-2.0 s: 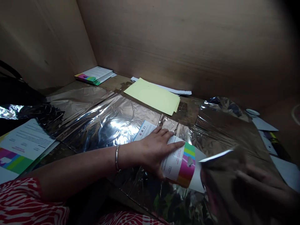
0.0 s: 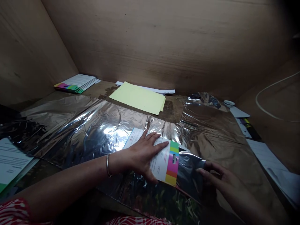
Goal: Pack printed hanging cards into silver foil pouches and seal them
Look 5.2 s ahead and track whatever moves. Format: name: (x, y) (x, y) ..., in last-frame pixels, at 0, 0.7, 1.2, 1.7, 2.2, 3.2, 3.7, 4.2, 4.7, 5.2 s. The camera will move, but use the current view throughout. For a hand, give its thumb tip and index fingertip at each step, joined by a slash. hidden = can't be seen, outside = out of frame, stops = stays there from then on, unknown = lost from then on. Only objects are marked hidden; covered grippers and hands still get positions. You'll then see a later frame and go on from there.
printed card sleeve with rainbow header: (156, 157) (157, 159) (161, 162) (160, 162) (162, 161) (170, 158) (172, 152) (172, 145) stops
folded silver foil: (197, 173) (193, 174) (187, 173) (184, 174) hidden hidden hidden hidden hidden hidden
left hand: (153, 185)/(168, 142) (156, 190)/(170, 145) (159, 192)/(174, 147) (155, 189)/(172, 145) (153, 185)/(172, 145) (156, 165)/(168, 145) (172, 161)/(174, 156) (167, 162)/(173, 159) (166, 160)/(172, 157) (169, 162)/(174, 150)
right hand: (197, 170)/(198, 168) (195, 173)/(191, 172) (180, 169)/(184, 173) (178, 165)/(178, 171) (171, 167)/(172, 167) (182, 179)/(181, 161) (195, 193)/(185, 173) (184, 165)/(187, 158) (184, 173)/(177, 164) (182, 164)/(184, 158)

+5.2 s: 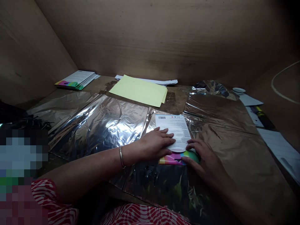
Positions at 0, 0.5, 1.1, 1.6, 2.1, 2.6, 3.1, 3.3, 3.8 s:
yellow sticker sheet: (139, 91) (139, 91) (139, 91) (139, 91) (139, 91) (136, 90) (148, 92) (149, 95) (147, 96)
left hand: (172, 154)/(176, 142) (176, 158)/(177, 141) (173, 158)/(176, 142) (168, 160)/(175, 149) (170, 160)/(172, 152) (153, 115)/(153, 108) (138, 92)/(143, 96) (142, 95)/(145, 96) (146, 99)/(148, 103)
right hand: (185, 155)/(187, 150) (181, 154)/(183, 146) (187, 156)/(178, 147) (186, 167)/(179, 154) (183, 144)/(177, 142) (156, 98)/(159, 102) (172, 96)/(171, 96) (174, 101)/(172, 98) (170, 97)/(174, 93)

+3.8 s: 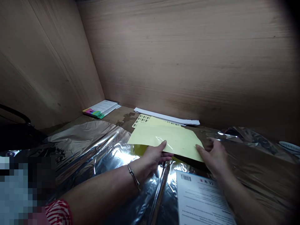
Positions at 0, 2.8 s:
right hand: (195, 145)/(200, 139) (178, 149)/(177, 152)

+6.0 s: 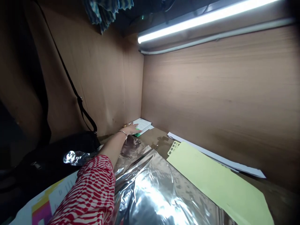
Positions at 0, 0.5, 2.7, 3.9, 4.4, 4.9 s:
large silver foil sheet: (195, 216) (195, 216) outside outside outside outside
left hand: (137, 131)/(136, 127) (202, 160)/(201, 160) outside outside outside unknown

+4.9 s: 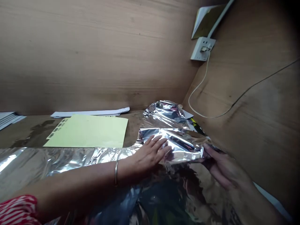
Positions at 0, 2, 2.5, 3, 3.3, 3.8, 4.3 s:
large silver foil sheet: (131, 187) (134, 174) (125, 210) (117, 216) (120, 211) (123, 200) (122, 201)
left hand: (162, 167)/(173, 149) (166, 122)/(169, 115) (177, 200)/(178, 169) (164, 169)/(162, 150) (160, 168)/(158, 149) (160, 169)/(159, 150) (157, 171)/(157, 150)

